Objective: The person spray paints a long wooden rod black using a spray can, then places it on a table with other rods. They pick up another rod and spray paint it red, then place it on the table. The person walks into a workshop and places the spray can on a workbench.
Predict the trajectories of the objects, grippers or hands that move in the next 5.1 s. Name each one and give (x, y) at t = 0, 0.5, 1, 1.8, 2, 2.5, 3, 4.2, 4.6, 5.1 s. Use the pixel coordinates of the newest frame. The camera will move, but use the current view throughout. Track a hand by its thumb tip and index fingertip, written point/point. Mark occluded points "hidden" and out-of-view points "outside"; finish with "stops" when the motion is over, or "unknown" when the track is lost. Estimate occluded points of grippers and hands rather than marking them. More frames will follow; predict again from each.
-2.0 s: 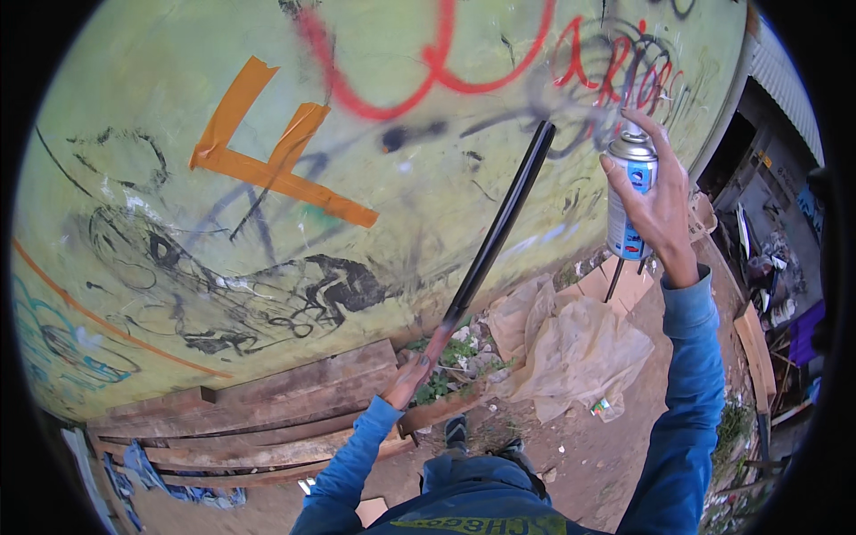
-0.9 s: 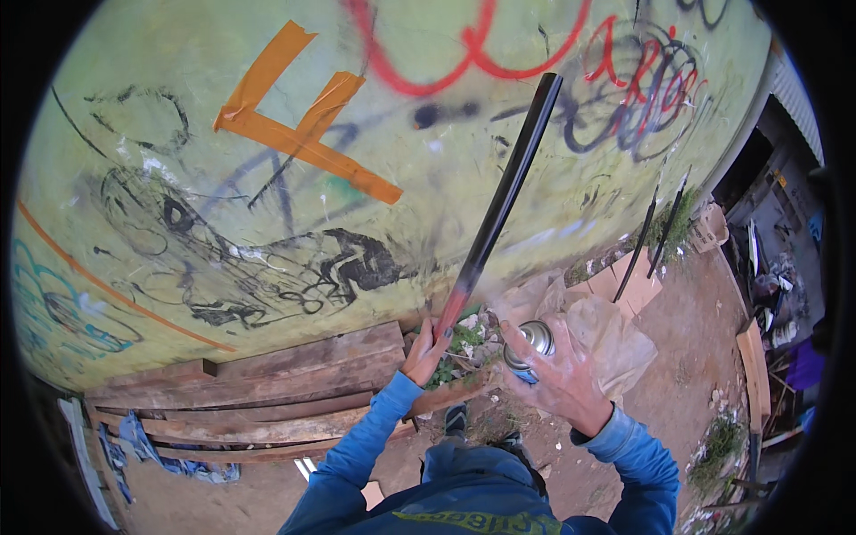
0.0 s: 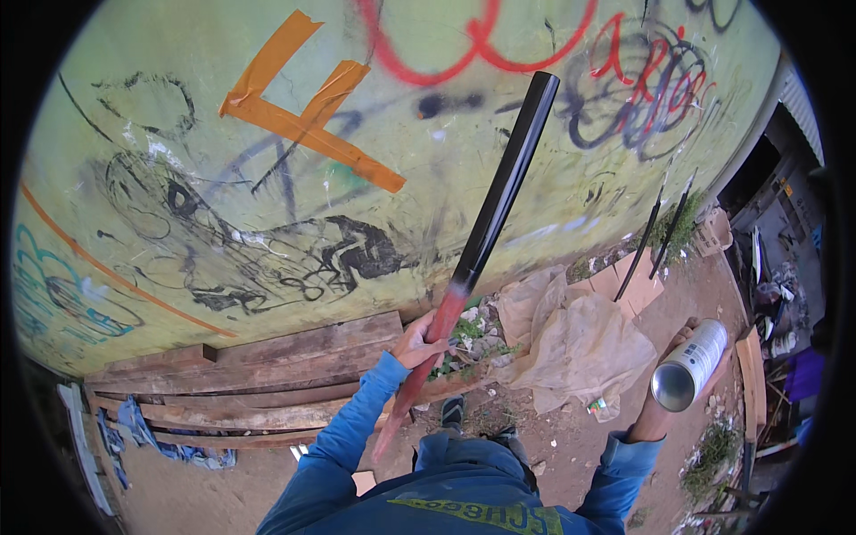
red wooden rod with black end: (443, 324) (456, 319) (456, 321) (436, 320) (417, 323) (399, 310) (421, 299) (459, 246) (438, 229) (416, 267)
white and blue spray paint can: (690, 365) (655, 368) (597, 325) (526, 381) (682, 335) (593, 380) (515, 411) (615, 318) (604, 419) (630, 361)
left hand: (452, 344)/(454, 315) (451, 330)/(463, 324) (452, 333)/(455, 330) (437, 336)/(431, 330) (425, 338)/(412, 323) (409, 323)/(396, 300) (429, 312)/(412, 291) (460, 279)/(480, 249) (415, 250)/(464, 241) (399, 265)/(431, 297)
right hand: (667, 386)/(651, 341) (683, 361)/(652, 336) (573, 348)/(596, 310) (507, 400)/(506, 343) (689, 347)/(677, 291) (617, 362)/(639, 330) (484, 409)/(534, 380) (574, 340)/(653, 284) (521, 435)/(654, 382) (576, 387)/(665, 268)

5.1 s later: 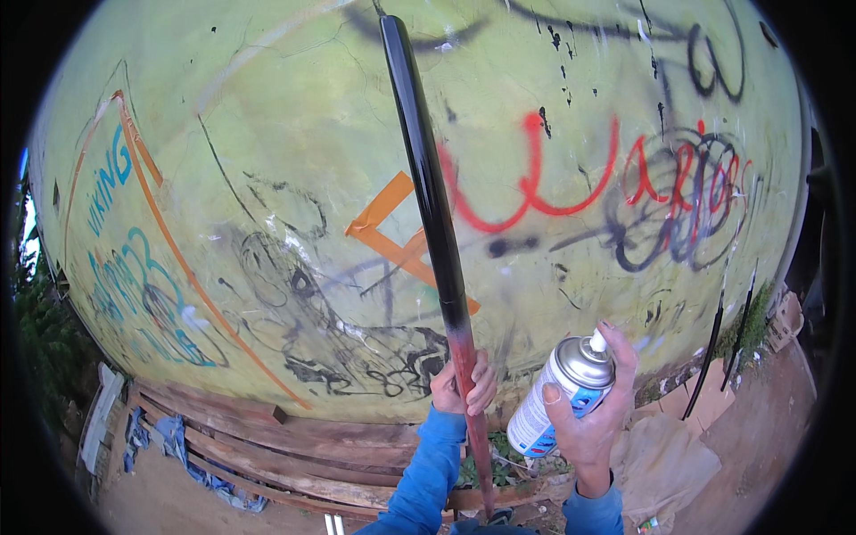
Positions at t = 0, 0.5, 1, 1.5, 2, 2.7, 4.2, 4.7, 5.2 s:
red wooden rod with black end: (463, 356) (452, 356) (455, 349) (462, 360) (427, 387) (359, 456) (559, 506) hidden hidden
white and blue spray paint can: (559, 399) (480, 438) (564, 449) (555, 433) (606, 447) (630, 467) hidden hidden hidden
left hand: (452, 352)/(470, 378) (442, 348)/(465, 369) (439, 353)/(465, 369) (444, 357)/(471, 362) (447, 398)/(441, 386) (376, 470)/(368, 463) outside unknown
right hand: (520, 409)/(586, 341) (450, 456)/(473, 403) (529, 459)/(584, 385) (521, 454)/(544, 399) (584, 467)/(599, 420) (606, 494)/(615, 432) unknown

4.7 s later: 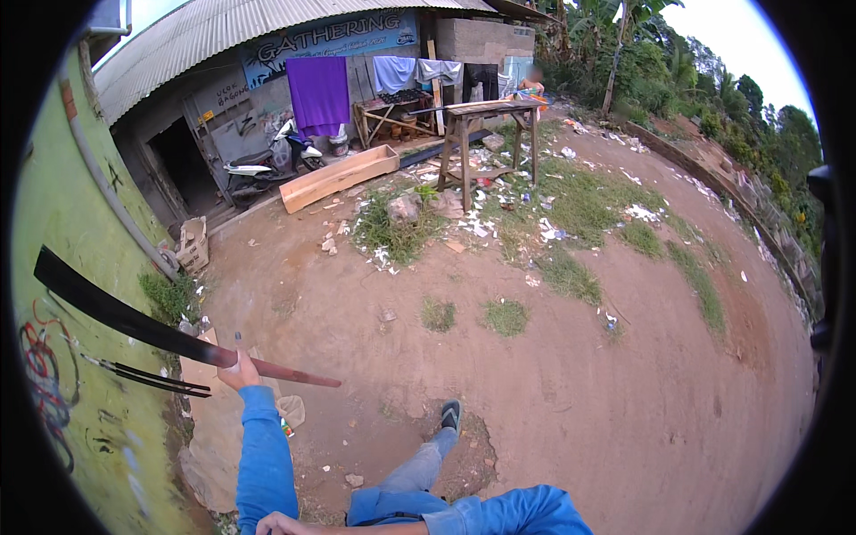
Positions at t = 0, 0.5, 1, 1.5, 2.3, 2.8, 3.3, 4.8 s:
red wooden rod with black end: (241, 361) (441, 189) (506, 145) (507, 118) (476, 108) (463, 119) (461, 123) (468, 122)
white and blue spray paint can: hidden (461, 347) (525, 196) (516, 152) (533, 133) (520, 133) (520, 131) (513, 124)
left hand: (238, 337)/(236, 351) (444, 154)/(445, 173) (516, 121)/(517, 127) (521, 107)/(518, 110) (489, 94)/(487, 97) (471, 104)/(471, 108) (467, 107)/(466, 111) (483, 107)/(478, 107)
right hand: outside (498, 256)/(485, 256) (563, 191)/(567, 190) (561, 144)/(565, 142) (548, 148)/(550, 151) (529, 136)/(530, 139) (523, 131)/(523, 133) (498, 110)/(493, 107)

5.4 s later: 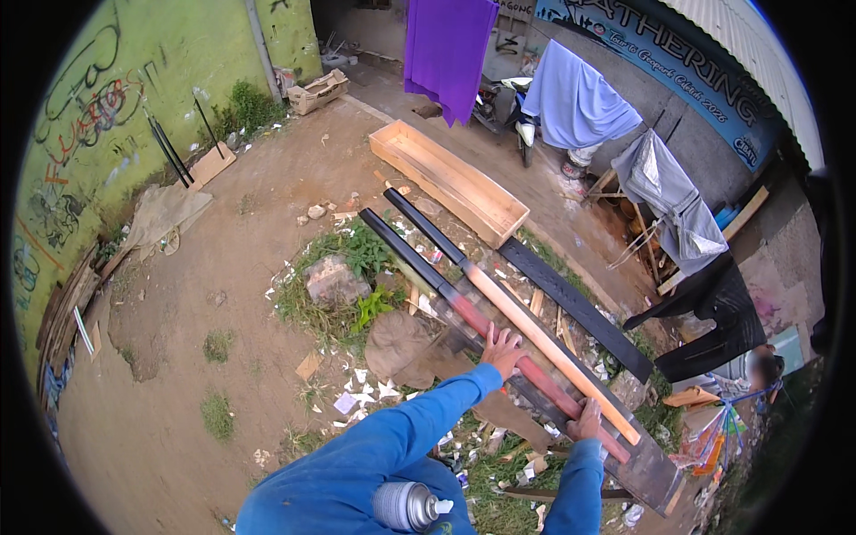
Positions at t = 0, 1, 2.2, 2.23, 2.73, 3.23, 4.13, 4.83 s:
red wooden rod with black end: (492, 334) (495, 327) (509, 321) stops
white and blue spray paint can: (407, 507) (422, 505) (360, 497) (361, 497) (314, 511) outside (112, 453) (118, 377)
left hand: (517, 371)/(526, 353) (516, 368)/(532, 339) (443, 363)/(444, 369) (439, 369)/(439, 375) (480, 476)/(491, 512) outside outside (192, 373)/(199, 391)
right hand: (574, 421)/(582, 405) (575, 424)/(586, 403) (409, 401)/(409, 414) (406, 405)/(407, 416) (403, 527)/outside outside unknown

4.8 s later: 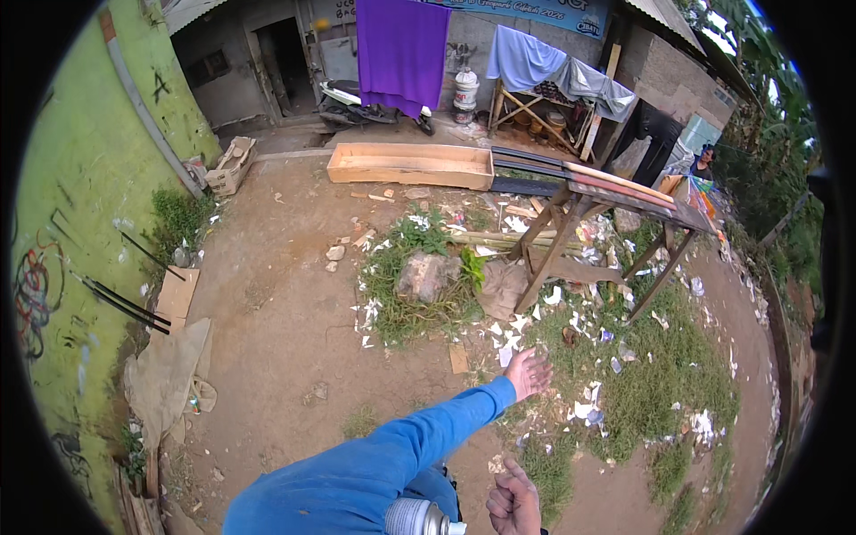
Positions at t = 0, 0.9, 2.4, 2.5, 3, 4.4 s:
white and blue spray paint can: (420, 519) (257, 420) (282, 118) (277, 120) hidden (328, 117)
left hand: (531, 349)/(543, 360) (189, 307)/(210, 296) (279, 110)/(283, 110) (280, 106)/(284, 106) (287, 93)/(289, 96) (269, 166)/(258, 169)
right hand: (507, 479)/(509, 462) (183, 305)/(186, 304) (261, 93)/(261, 96) (264, 89)/(265, 91) (272, 79)/(273, 81) (328, 114)/(332, 115)

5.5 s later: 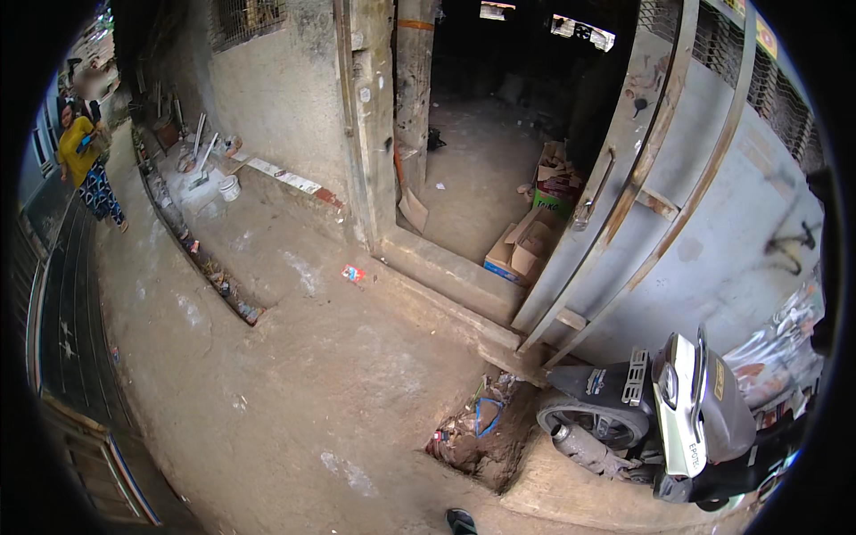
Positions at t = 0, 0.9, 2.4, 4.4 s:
white and blue spray paint can: hidden (493, 120) (519, 46) (541, 83)
left hand: (316, 533)/(278, 516) (362, 164)/(367, 166) (520, 42)/(520, 43) (505, 84)/(503, 86)
right hand: outside (509, 114)/(518, 123) (525, 43)/(516, 41) (541, 81)/(544, 84)

